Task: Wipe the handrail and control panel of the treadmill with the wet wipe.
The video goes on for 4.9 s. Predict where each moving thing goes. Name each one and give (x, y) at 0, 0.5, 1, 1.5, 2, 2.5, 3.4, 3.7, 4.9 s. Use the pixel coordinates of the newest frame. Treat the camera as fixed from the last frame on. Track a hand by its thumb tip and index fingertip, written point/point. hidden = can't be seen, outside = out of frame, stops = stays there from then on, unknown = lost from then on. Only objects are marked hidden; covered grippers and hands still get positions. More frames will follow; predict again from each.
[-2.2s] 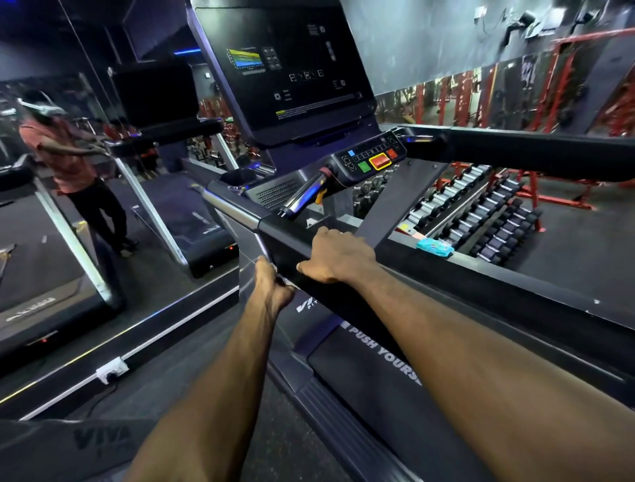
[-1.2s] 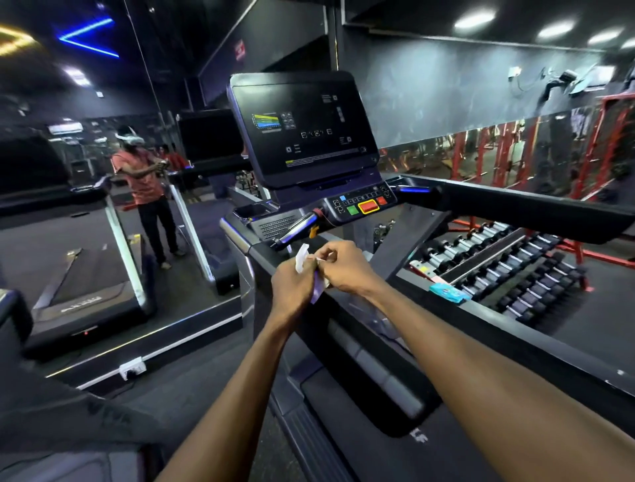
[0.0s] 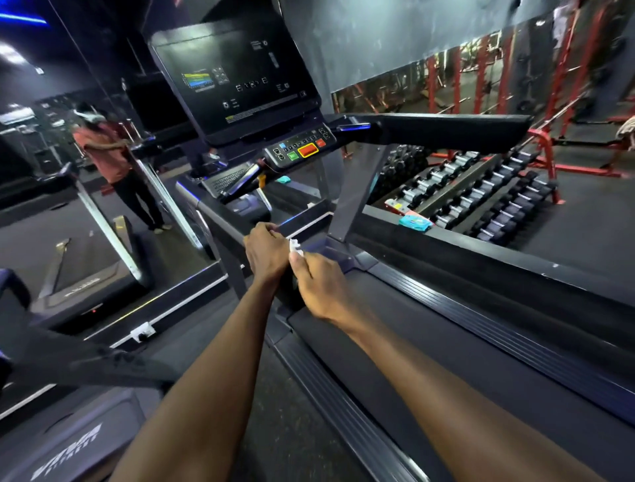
white wet wipe: (296, 247) (330, 271) (310, 259) (299, 253) (293, 269) (274, 241) (249, 221) (256, 237) (243, 224)
left hand: (270, 237)/(277, 230) (271, 242)/(276, 231) (265, 243)/(273, 232) (280, 236)/(274, 242) (261, 240)/(253, 246) (252, 237)/(249, 249) (240, 228)/(240, 252) (231, 231)/(233, 248) (210, 213)/(215, 222)
right hand: (296, 252)/(295, 266) (310, 250)/(302, 272) (321, 235)/(292, 255) (298, 233)/(277, 267) (278, 251)/(267, 291) (259, 220)/(252, 258) (241, 200)/(240, 236) (241, 212)/(234, 255) (230, 207)/(230, 237)

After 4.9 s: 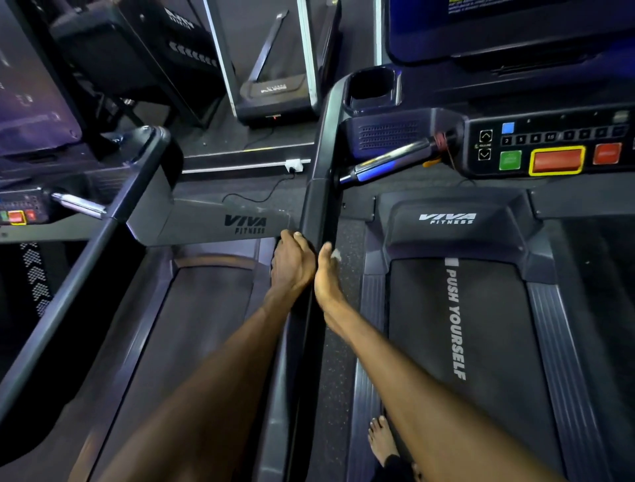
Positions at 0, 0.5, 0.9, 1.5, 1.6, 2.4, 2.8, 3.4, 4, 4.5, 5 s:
white wet wipe: (335, 255) (340, 234) (340, 235) (338, 196) (343, 196) (363, 163) (372, 159) (375, 160) (391, 151) (404, 143) (444, 155)
left hand: (297, 231)/(299, 244) (306, 216)/(306, 230) (306, 216)/(307, 233) (304, 213)/(306, 229) (303, 210)/(303, 223) (322, 154)/(314, 158) stops
right hand: (323, 238)/(320, 250) (330, 208)/(318, 230) (329, 211)/(331, 234) (328, 182)/(327, 199) (335, 183)/(328, 203) (347, 187)/(352, 170) (346, 186)/(349, 177) (365, 165)/(383, 170) (338, 159)/(347, 173) (405, 140)/(418, 153) (451, 156)/(439, 164)

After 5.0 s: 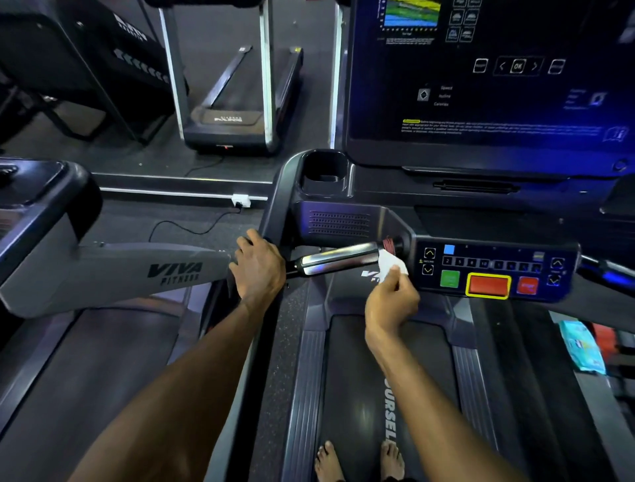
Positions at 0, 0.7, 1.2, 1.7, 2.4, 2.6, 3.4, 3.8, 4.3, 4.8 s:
white wet wipe: (391, 264) (356, 264) (299, 275) (365, 204) (301, 228) (315, 230) (387, 205) (402, 208) (420, 209) (439, 214)
left hand: (264, 244)/(258, 242) (265, 245)/(258, 243) (266, 246)/(261, 244) (267, 246)/(262, 243) (274, 224)/(265, 221) (286, 220)/(285, 214) (339, 225)/(352, 216) (367, 228)/(363, 220) (365, 231)/(363, 226) (374, 212)/(371, 210)
right hand: (398, 269)/(386, 271) (401, 223)/(379, 235) (300, 264)/(299, 262) (373, 215)/(368, 225) (315, 222)/(304, 218) (324, 217)/(313, 214) (406, 209)/(400, 214) (390, 222)/(392, 214) (397, 216)/(408, 216) (397, 222)/(422, 219)

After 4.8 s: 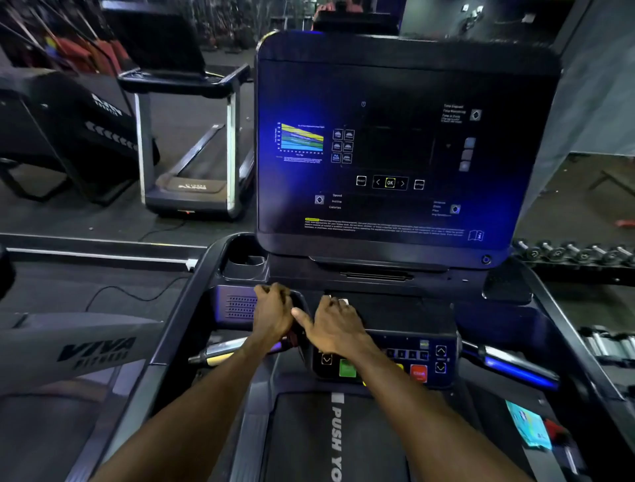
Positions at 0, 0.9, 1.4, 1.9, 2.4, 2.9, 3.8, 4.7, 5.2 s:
white wet wipe: (339, 301) (410, 304) (411, 307) (378, 309) (380, 307) (431, 305) (447, 320) (317, 345) (323, 327)
left hand: (285, 297)/(284, 294) (316, 294)/(307, 295) (318, 295)/(304, 295) (313, 294)/(304, 296) (311, 292)/(306, 298) (331, 300)/(322, 297) (323, 297)/(319, 297) (297, 328)/(312, 308) (303, 329)/(313, 313)
right hand: (297, 311)/(328, 304) (371, 299)/(394, 308) (391, 312)/(405, 304) (350, 331)/(365, 309) (347, 324)/(364, 310) (441, 318)/(434, 313) (436, 327)/(440, 323) (332, 355)/(321, 341) (333, 336)/(327, 318)

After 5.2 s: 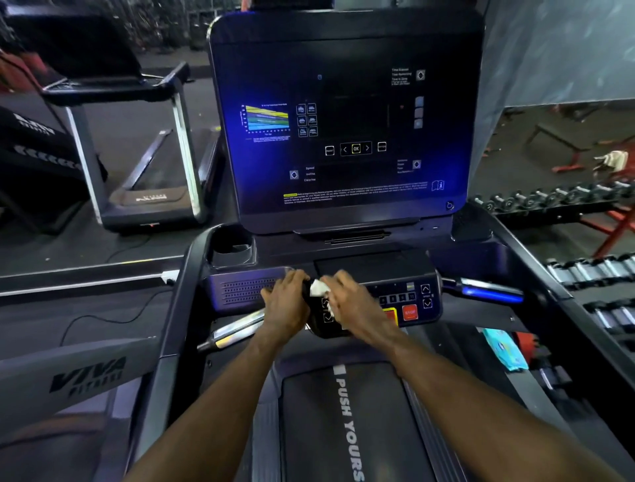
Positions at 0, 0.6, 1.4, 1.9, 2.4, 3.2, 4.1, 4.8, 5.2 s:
white wet wipe: (319, 289) (332, 328) (350, 322) (386, 289) (395, 287) (422, 306) (332, 323) (372, 272) (343, 244)
left hand: (301, 296)/(308, 280) (301, 293)/(307, 281) (304, 284)/(310, 277) (338, 277)/(345, 275) (358, 273)/(361, 271) (361, 273)/(357, 269) (329, 284)/(338, 281) (320, 268)/(331, 269) (304, 248)/(311, 249)
right hand: (331, 295)/(322, 281) (351, 335)/(340, 332) (363, 324)/(350, 318) (400, 300)/(391, 295) (408, 298)/(401, 293) (429, 319)/(426, 315) (337, 330)/(335, 319) (372, 283)/(372, 279) (347, 243)/(347, 242)

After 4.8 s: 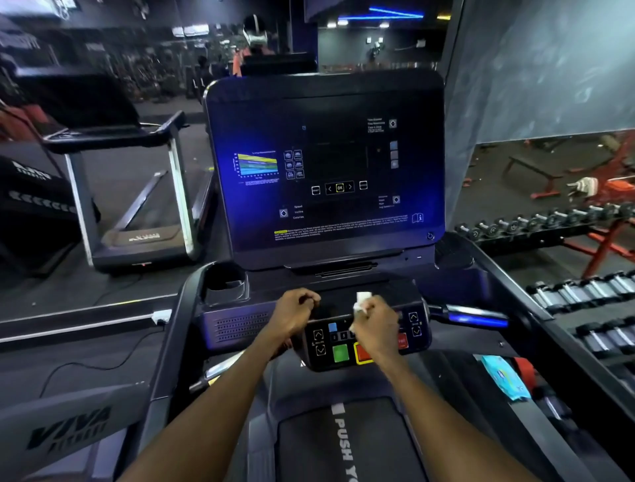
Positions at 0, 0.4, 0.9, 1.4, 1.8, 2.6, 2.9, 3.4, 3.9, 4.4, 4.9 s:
white wet wipe: (361, 302) (332, 276) (423, 253) (417, 255) (380, 272) (336, 279) (293, 284) (274, 276) (230, 258) (263, 261) (279, 256)
left hand: (311, 300)/(322, 301) (295, 282)/(301, 283) (319, 267)/(320, 269) (320, 268)/(318, 265) (289, 276)/(293, 273) (259, 280)/(267, 276) (252, 276)/(256, 273) (237, 272)/(241, 270) (218, 258)/(238, 265) (237, 276)/(234, 266) (263, 277)/(232, 268)
right hand: (361, 313)/(361, 309) (335, 275)/(336, 274) (429, 258)/(425, 255) (417, 262)/(418, 253) (380, 270)/(385, 261) (344, 274)/(341, 267) (300, 281)/(298, 275) (275, 282)/(270, 275) (244, 266)/(233, 264) (285, 265)/(272, 266) (302, 267)/(291, 264)

